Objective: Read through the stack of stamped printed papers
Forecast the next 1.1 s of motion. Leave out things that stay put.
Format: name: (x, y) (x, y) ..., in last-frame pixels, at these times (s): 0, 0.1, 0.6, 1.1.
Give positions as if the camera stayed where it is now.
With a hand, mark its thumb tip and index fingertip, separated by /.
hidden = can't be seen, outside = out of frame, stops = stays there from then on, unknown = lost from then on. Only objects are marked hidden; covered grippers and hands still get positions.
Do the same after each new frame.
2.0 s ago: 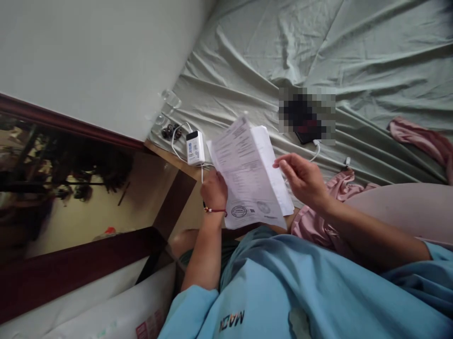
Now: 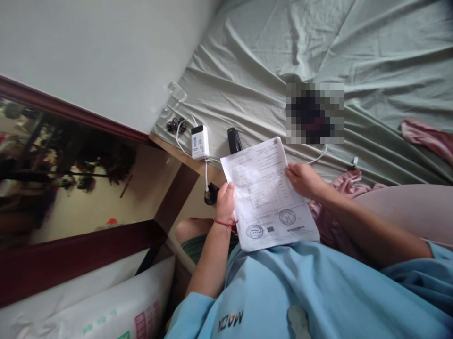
stack of stamped printed papers: (268, 194) (269, 197) (274, 194) (278, 187)
right hand: (286, 170)/(292, 179) (285, 173)/(291, 181) (289, 168)/(292, 176) (293, 162)/(296, 171)

